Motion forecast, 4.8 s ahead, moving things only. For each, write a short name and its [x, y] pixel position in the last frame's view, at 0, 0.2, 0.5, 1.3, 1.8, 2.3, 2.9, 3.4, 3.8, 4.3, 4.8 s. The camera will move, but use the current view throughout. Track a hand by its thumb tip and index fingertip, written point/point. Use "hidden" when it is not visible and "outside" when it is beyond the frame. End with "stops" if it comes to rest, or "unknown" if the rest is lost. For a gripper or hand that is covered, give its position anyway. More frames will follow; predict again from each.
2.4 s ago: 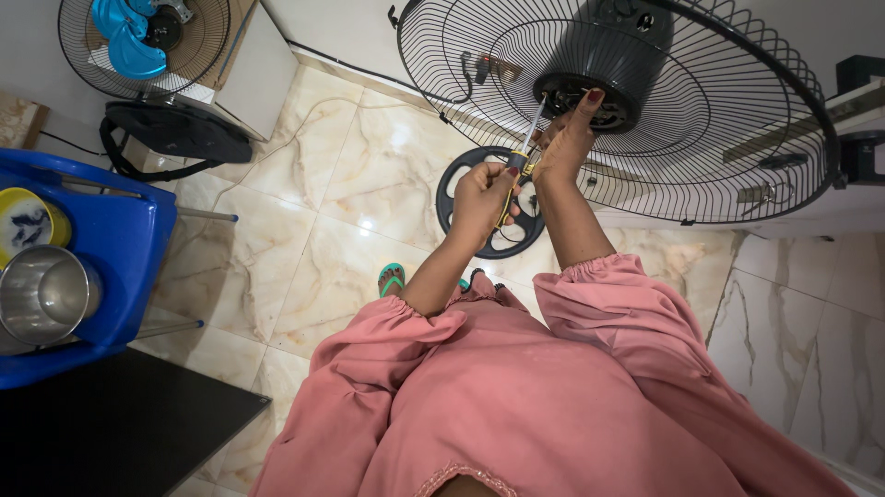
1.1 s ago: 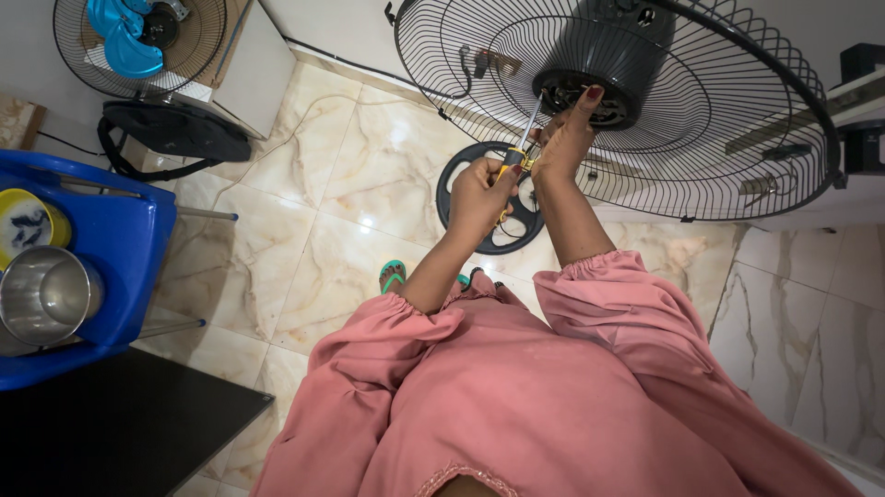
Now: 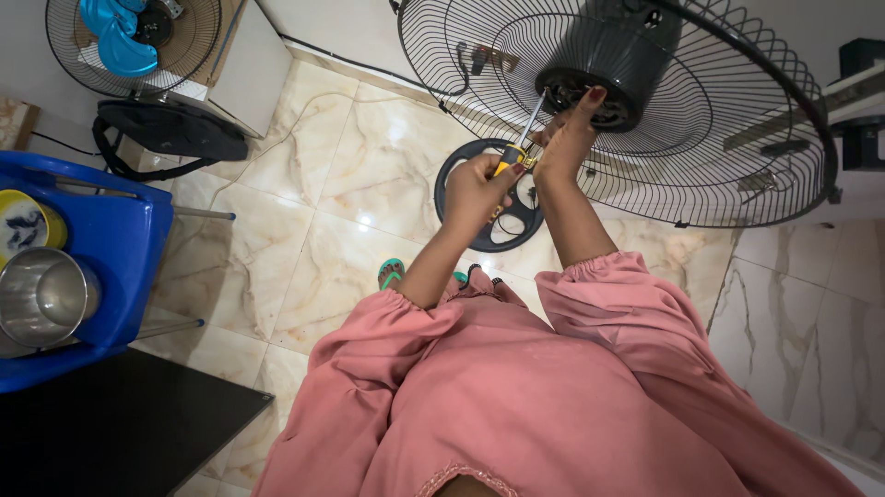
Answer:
black wire rear fan grille: [608, 97] [608, 96] [606, 98] [606, 100] [604, 105] stops
left hand: [520, 168]/[514, 179] [510, 158]/[522, 171] [518, 167]/[509, 164] [520, 170]/[505, 170] [517, 174]/[501, 166] [522, 175]/[506, 168] [517, 174]/[500, 166] [524, 170]/[523, 174] [513, 174]/[516, 178] stops
right hand: [603, 95]/[571, 132] [603, 97]/[572, 133] [603, 100]/[570, 136] [601, 98]/[569, 134] [601, 103]/[570, 137] [602, 103]/[571, 137] [602, 106]/[571, 138] stops

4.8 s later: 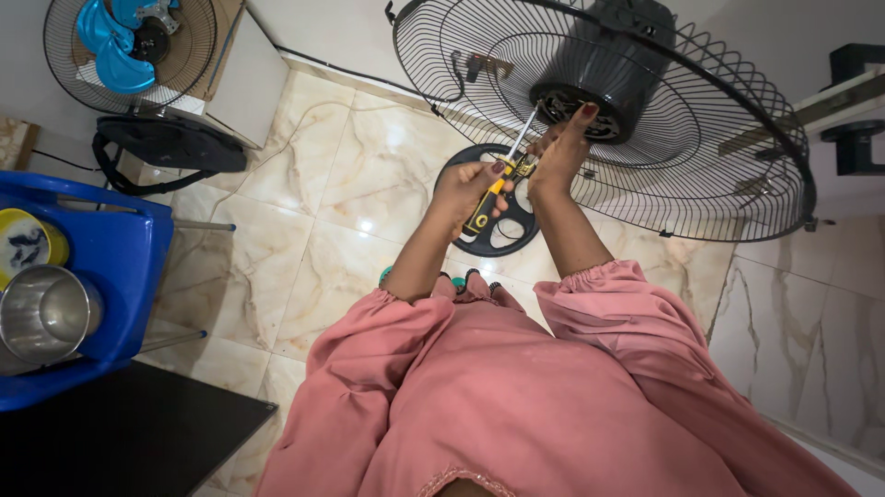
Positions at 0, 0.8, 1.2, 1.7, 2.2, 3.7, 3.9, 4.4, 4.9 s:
yellow and black screwdriver: [503, 171] [384, 48] [379, 47] [375, 51] [373, 56] [380, 67] [382, 63] [385, 100] [517, 170]
black wire rear fan grille: [597, 110] [614, 101] [611, 92] [616, 90] [613, 97] [614, 112] [609, 112] [622, 106] [626, 104]
left hand: [502, 169]/[506, 176] [438, 78]/[396, 10] [411, 33]/[388, 49] [406, 36]/[388, 53] [402, 42]/[394, 52] [408, 49]/[404, 68] [409, 42]/[401, 66] [416, 79]/[392, 83] [522, 179]/[505, 166]
right hand: [595, 111]/[564, 141] [607, 104]/[576, 136] [567, 118]/[550, 125] [549, 97]/[532, 103] [552, 98]/[543, 105] [646, 134]/[584, 147] [614, 119]/[580, 144] [609, 103]/[587, 146] [611, 98]/[587, 138]

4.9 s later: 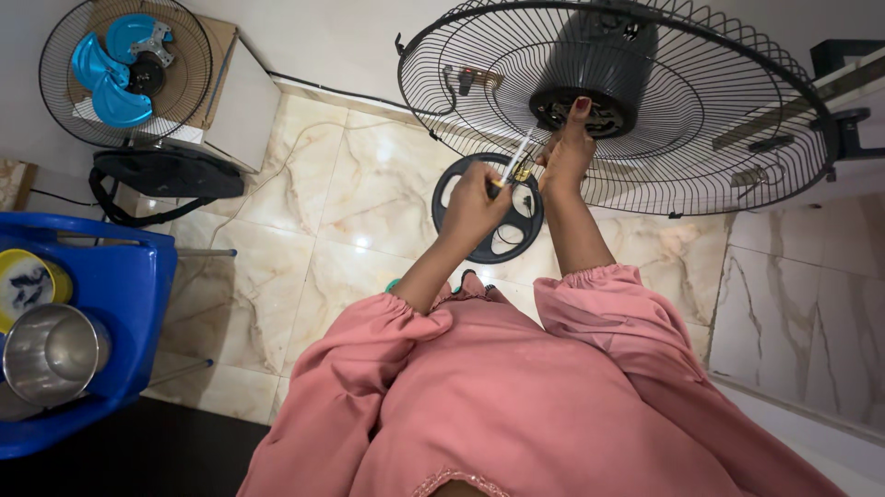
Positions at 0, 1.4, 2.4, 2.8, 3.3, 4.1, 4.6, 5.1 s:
left hand: [509, 186]/[492, 175] [521, 166]/[511, 163] [529, 174]/[519, 174] [527, 172]/[526, 168] [528, 173]/[521, 166] [520, 168]/[505, 160] [526, 175]/[511, 166] [533, 174]/[514, 167]

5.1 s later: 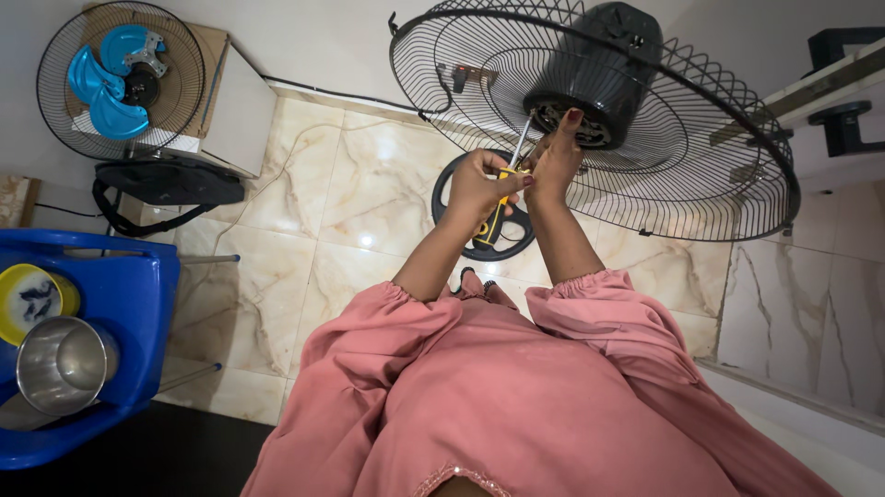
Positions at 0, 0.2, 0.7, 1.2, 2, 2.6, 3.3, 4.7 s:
yellow and black screwdriver: [505, 178] [505, 179] [487, 163] [360, 103] [401, 129] [406, 149] [423, 171] [497, 191]
black wire rear fan grille: [586, 121] [588, 124] [583, 126] [590, 126] [606, 107] [603, 96] [595, 93] [597, 81]
left hand: [527, 175]/[507, 168] [516, 169]/[512, 166] [517, 162]/[503, 159] [418, 92]/[358, 63] [417, 83]/[418, 106] [422, 104]/[424, 121] [433, 134]/[439, 147] [493, 176]/[499, 173]
right hand: [581, 115]/[556, 154] [585, 117]/[558, 156] [579, 122]/[554, 160] [581, 123]/[561, 159] [544, 114]/[521, 115] [543, 114]/[536, 116] [550, 151]/[521, 133] [626, 82]/[572, 136]

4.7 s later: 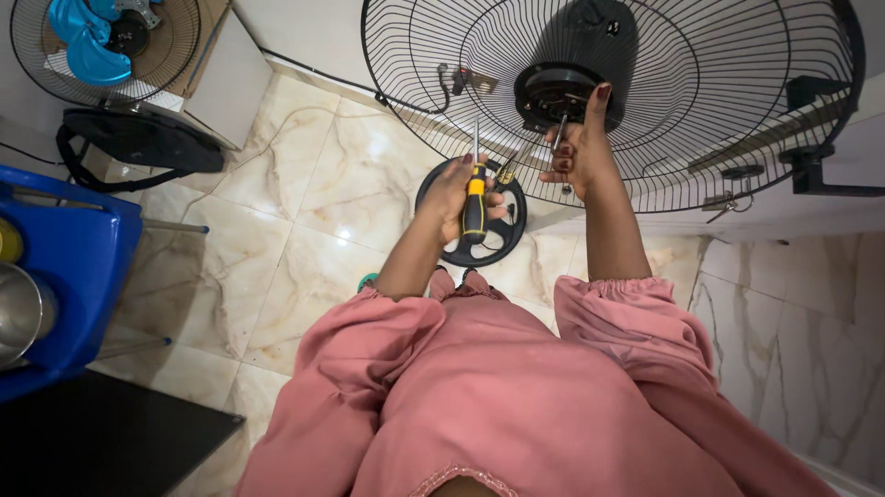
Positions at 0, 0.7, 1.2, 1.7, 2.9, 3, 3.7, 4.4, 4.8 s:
yellow and black screwdriver: [476, 184] [496, 177] [490, 176] [491, 176] [494, 170] [491, 169] [432, 175] [410, 173] [408, 174]
black wire rear fan grille: [588, 83] [584, 83] [584, 88] [584, 88] [588, 86] [587, 86] [583, 111] [579, 128] [575, 157]
left hand: [474, 166]/[482, 167] [504, 189]/[495, 175] [501, 185]/[488, 168] [496, 188]/[485, 166] [506, 176]/[495, 165] [503, 175]/[493, 161] [461, 170]/[440, 167] [397, 121]/[406, 137] [391, 142]/[401, 146]
right hand: [615, 91]/[557, 141] [606, 91]/[550, 139] [606, 94]/[551, 141] [605, 95]/[553, 141] [614, 98]/[556, 140] [613, 98]/[556, 140] [606, 101]/[566, 134] [611, 114]/[554, 145] [599, 147]/[570, 154]

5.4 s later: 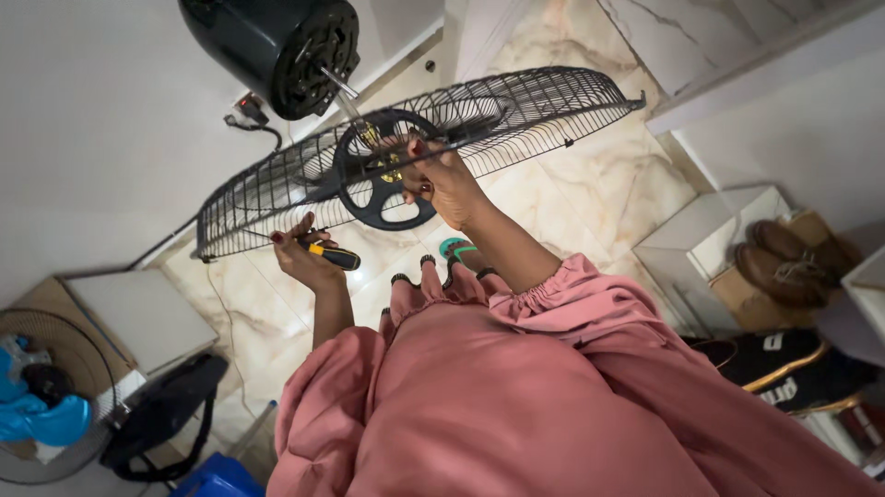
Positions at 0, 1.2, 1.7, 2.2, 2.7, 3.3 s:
yellow and black screwdriver: [318, 248] [373, 233] [353, 262] [298, 397] [328, 476] [372, 392]
black wire rear fan grille: [415, 156] [452, 174] [435, 204] [242, 274] [128, 433] [187, 358]
left hand: [272, 235]/[297, 227] [362, 204]/[365, 211] [333, 237]/[337, 241] [262, 381]/[266, 378] [302, 470]/[268, 463] [342, 391]/[321, 379]
right hand: [415, 149]/[388, 147] [430, 146]/[412, 158] [396, 218]/[368, 209] [191, 348]/[240, 344] outside/[127, 482] [198, 357]/[176, 368]

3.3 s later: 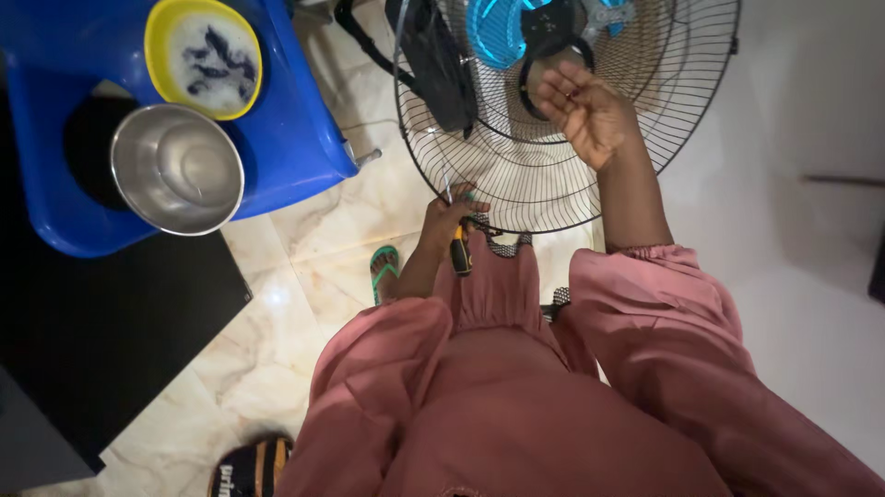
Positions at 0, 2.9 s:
yellow and black screwdriver: [458, 235] [485, 138]
black wire rear fan grille: [560, 76] outside
left hand: [467, 206]/[473, 185] [489, 104]/[489, 113]
right hand: [576, 91]/[562, 68] outside

